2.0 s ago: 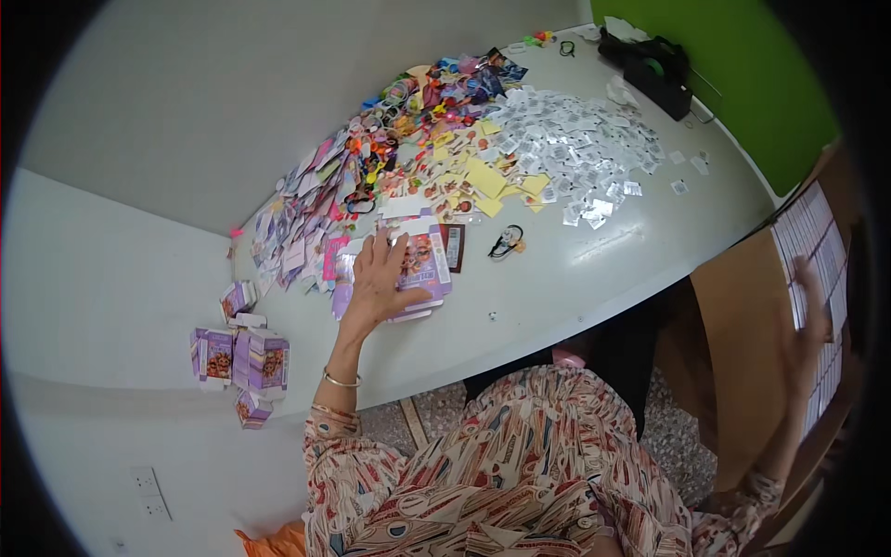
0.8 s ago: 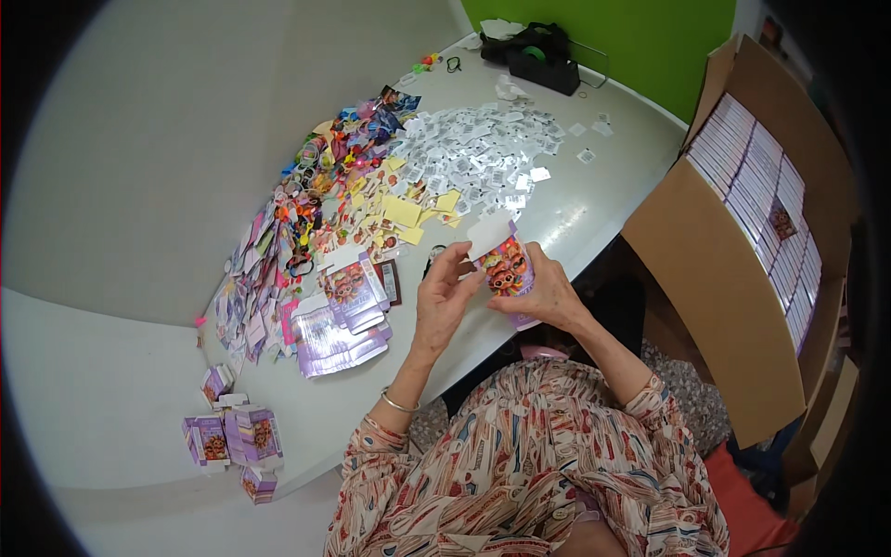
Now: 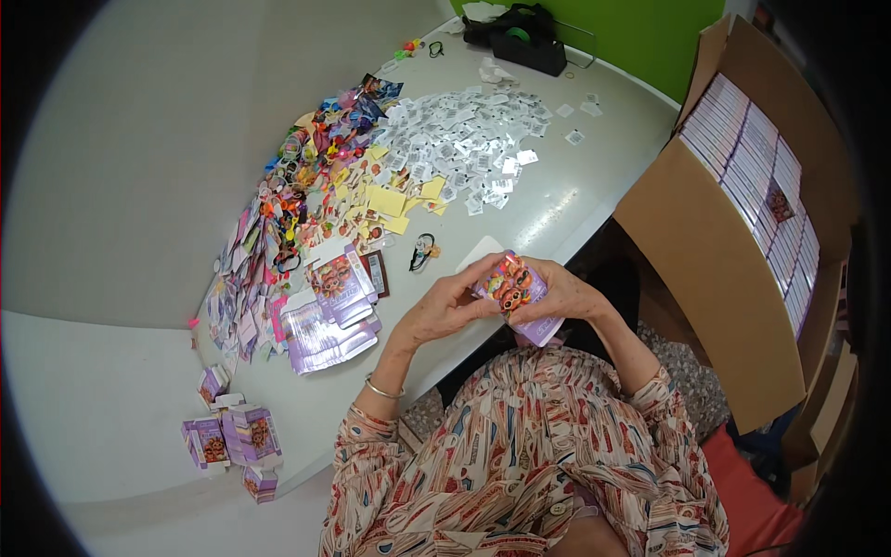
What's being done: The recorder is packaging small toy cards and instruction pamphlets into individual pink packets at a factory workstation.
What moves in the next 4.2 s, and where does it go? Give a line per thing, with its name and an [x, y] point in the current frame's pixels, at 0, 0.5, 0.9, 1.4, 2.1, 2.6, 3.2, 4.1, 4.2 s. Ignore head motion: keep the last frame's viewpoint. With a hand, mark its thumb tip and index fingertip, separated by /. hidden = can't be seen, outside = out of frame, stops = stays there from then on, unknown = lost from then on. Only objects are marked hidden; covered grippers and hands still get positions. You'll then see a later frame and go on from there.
purple printed toy box: [517, 291] [524, 289] [523, 293] [531, 298] [540, 241] [530, 239] [526, 240] [503, 222] [499, 224]
left hand: [497, 312]/[502, 256] [496, 281]/[493, 250] [487, 272]/[492, 258] [500, 288]/[506, 267] [444, 259]/[430, 239] [425, 248]/[422, 239] [394, 205]/[378, 191] [444, 213]/[437, 203] [451, 217]/[446, 205]
right hand: [513, 323]/[498, 279] [514, 313]/[506, 278] [518, 322]/[508, 284] [518, 318]/[515, 286] [532, 269]/[550, 210] [546, 273]/[547, 217] [545, 271]/[548, 224] [525, 257]/[524, 208] [515, 258]/[511, 210]

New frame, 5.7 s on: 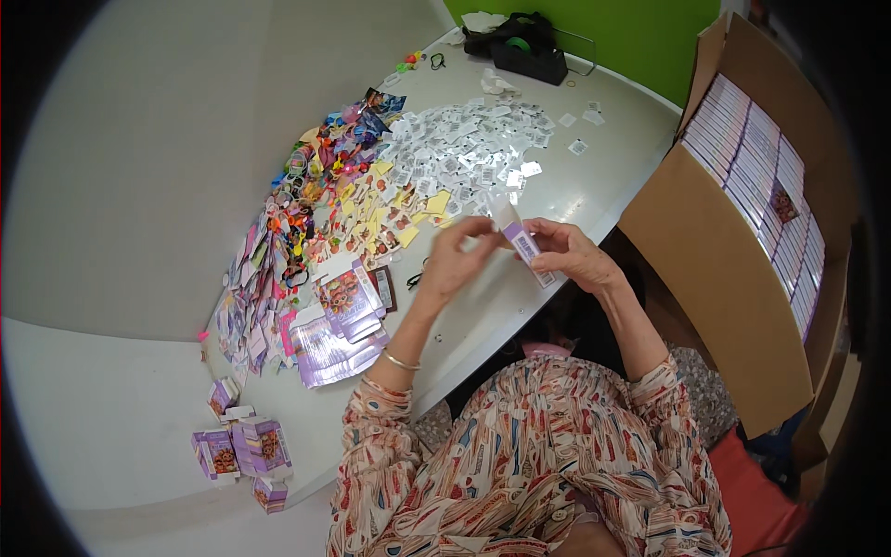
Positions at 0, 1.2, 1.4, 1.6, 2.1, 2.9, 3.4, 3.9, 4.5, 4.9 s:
purple printed toy box: [525, 245] [534, 234] [521, 247] [511, 251] [513, 250] [515, 251] [520, 248] [511, 239] [503, 247] [507, 245]
yellow-backed sticker card: hidden [449, 211] [448, 215] [455, 231] [454, 226] hidden hidden hidden hidden hidden
small silver sachet: hidden [471, 207] [472, 208] [480, 230] [486, 232] [485, 232] hidden hidden hidden hidden
left hand: [487, 231]/[476, 217] [460, 214]/[455, 203] [463, 222]/[457, 208] [471, 239]/[470, 228] [468, 223]/[471, 220] [472, 247]/[468, 243] [451, 226]/[450, 224] [410, 225]/[406, 218] [314, 226]/[304, 229] [292, 256]/[285, 264]
right hand: [533, 263]/[515, 229] [537, 264]/[543, 226] [531, 277]/[540, 228] [521, 282]/[527, 233] [524, 282]/[531, 234] [522, 283]/[532, 232] [523, 279]/[538, 229] [505, 272]/[525, 222] [497, 278]/[516, 228] [503, 275]/[523, 225]

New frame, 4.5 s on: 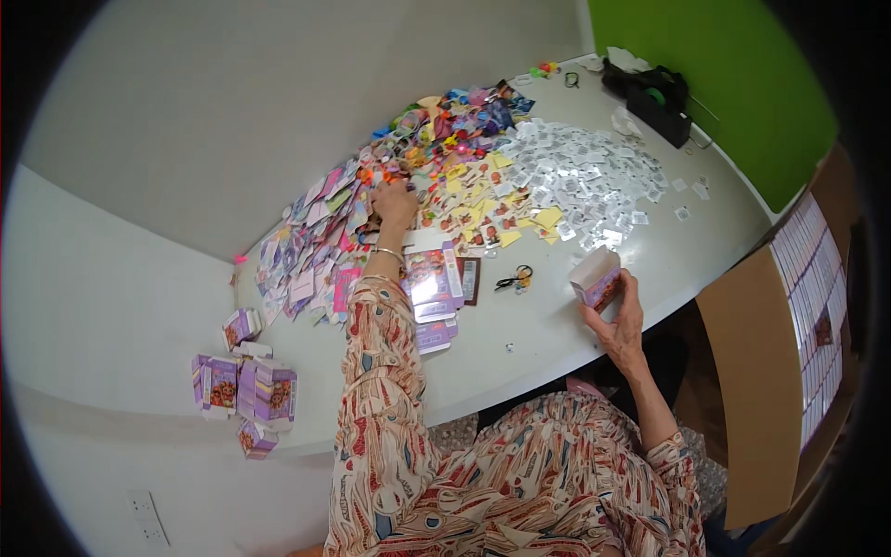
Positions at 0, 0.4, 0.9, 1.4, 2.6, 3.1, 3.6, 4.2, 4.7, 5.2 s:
purple printed toy box: [599, 281] [602, 281] [600, 282] [593, 306] [590, 299] [599, 295] [598, 297] [592, 298] stops
light blue toy card: hidden hidden [400, 175] [545, 293] [575, 292] [592, 289] hidden hidden hidden hidden
black hair tie with purple charm: hidden hidden hidden hidden hidden hidden [414, 191] [435, 175] [579, 275] hidden
left hand: [407, 189]/[396, 188] [374, 210]/[363, 215] [376, 183]/[378, 187] [532, 265]/[544, 249] [560, 289]/[565, 271] [419, 179]/[425, 183] [415, 178]/[406, 175] [436, 173]/[435, 164] [564, 266]/[574, 247] [563, 278]/[560, 261]
right hand: [584, 308]/[615, 269] [589, 307]/[621, 268] [589, 307]/[619, 270] [590, 329]/[595, 269] [583, 325]/[609, 275] [586, 318]/[615, 277] [584, 321]/[617, 277] [579, 320]/[611, 277] [571, 311]/[610, 271] [569, 312]/[615, 264]

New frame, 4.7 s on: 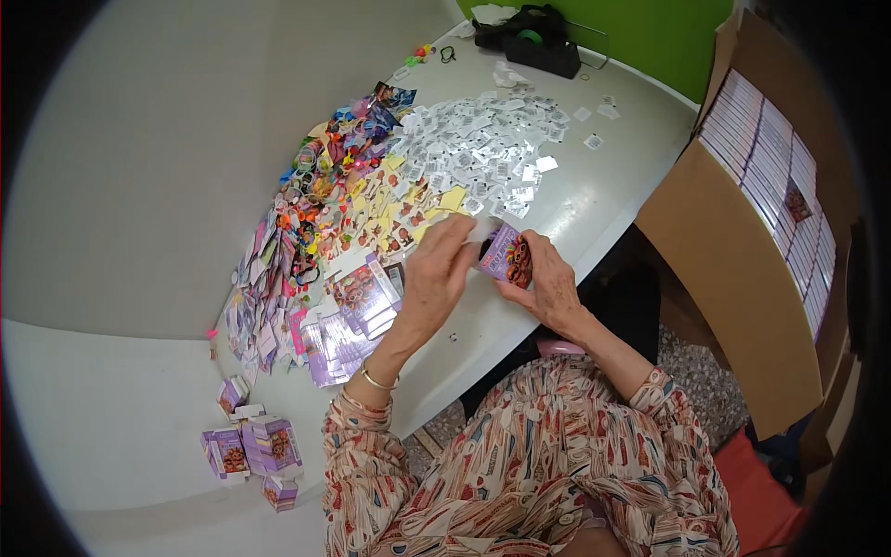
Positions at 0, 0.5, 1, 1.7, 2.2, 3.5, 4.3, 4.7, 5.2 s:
purple printed toy box: [508, 256] [510, 259] [506, 263] [512, 267] [516, 269] [587, 172] stops
purple printed toy box: [365, 294] [365, 294] [365, 294] [365, 294] [365, 294] [374, 293] [502, 270] [520, 293] [529, 300]
left hand: [468, 244]/[469, 223] [476, 255]/[471, 238] [498, 277]/[498, 249] [492, 258]/[491, 244] [506, 283]/[503, 251] [356, 262]/[351, 258] [477, 271]/[467, 241] [490, 305]/[493, 274] [506, 314]/[507, 266]
right hand: [502, 282]/[526, 230] [499, 285]/[528, 221] [505, 292]/[512, 234] [509, 290]/[516, 229] [506, 293]/[516, 230] [468, 304]/[483, 241] [497, 295]/[497, 253] [512, 322]/[503, 283] [521, 329]/[510, 292]

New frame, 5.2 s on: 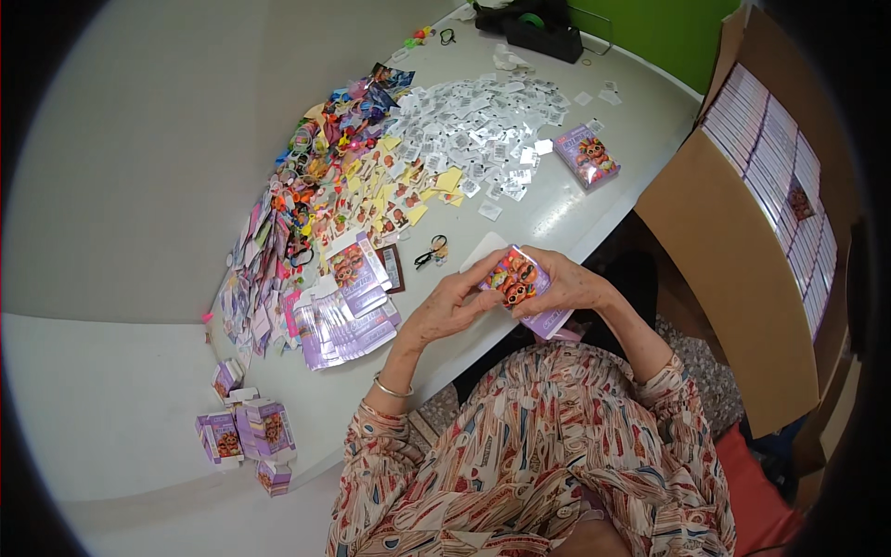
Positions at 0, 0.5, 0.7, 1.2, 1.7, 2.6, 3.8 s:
purple printed toy box: [523, 285] [524, 283] [526, 283] [527, 288] [536, 286] [539, 246] [557, 235]
black looped tie with orange piece: [432, 251] [432, 251] [432, 251] [432, 251] [432, 251] [428, 240] [415, 240]
left hand: [501, 299]/[503, 250] [488, 259]/[496, 246] [495, 269]/[497, 251] [490, 276]/[497, 259] [495, 269]/[498, 253] [433, 244]/[428, 238] [476, 198]/[468, 184]
right hand: [515, 315]/[505, 277] [515, 310]/[513, 274] [514, 311]/[512, 276] [517, 317]/[517, 280] [552, 287]/[533, 226] [558, 279]/[561, 217] [569, 266]/[586, 227]

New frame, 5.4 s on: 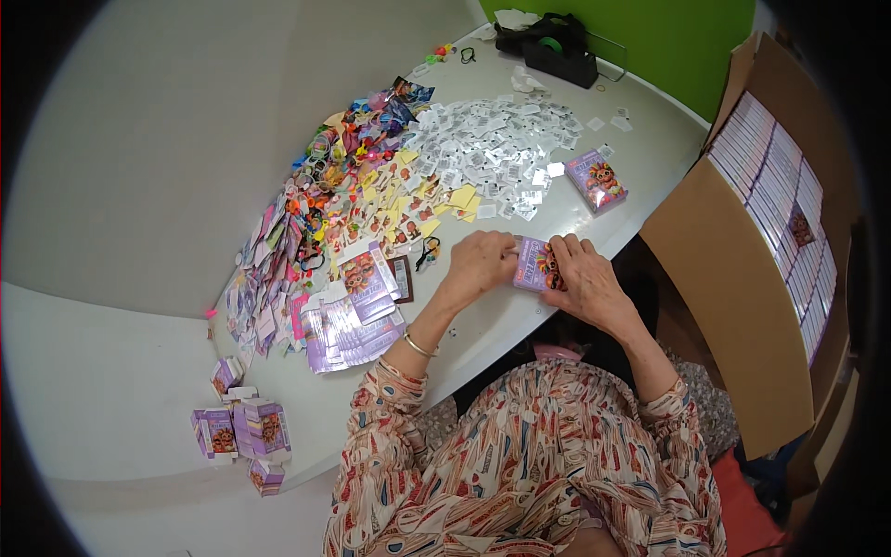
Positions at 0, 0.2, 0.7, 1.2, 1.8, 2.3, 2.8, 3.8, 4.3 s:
purple printed toy box: [537, 265] [537, 257] [533, 248] [544, 254] [561, 230] [549, 248] [561, 245] [577, 238] [596, 238]
yellow-backed sticker card: hidden hidden hidden [485, 241] [467, 233] [511, 224] [540, 243] hidden hidden
pair of yellow cards: hidden hidden hidden [496, 258] [503, 257] [503, 257] [503, 257] [472, 213] [465, 207]
left hand: [511, 258]/[509, 251] [498, 244]/[500, 229] [459, 195]/[449, 199] [479, 236]/[471, 235] [456, 211]/[458, 214] [501, 225]/[500, 219] [487, 262]/[481, 250] [470, 224]/[467, 213] [498, 243]/[494, 236]
right hand: [552, 296]/[557, 251] [549, 290]/[560, 243] [544, 285]/[560, 239] [557, 289]/[568, 245] [557, 264]/[586, 213] [553, 282]/[572, 230] [567, 280]/[590, 230] [570, 265]/[600, 221] [586, 271]/[611, 224]

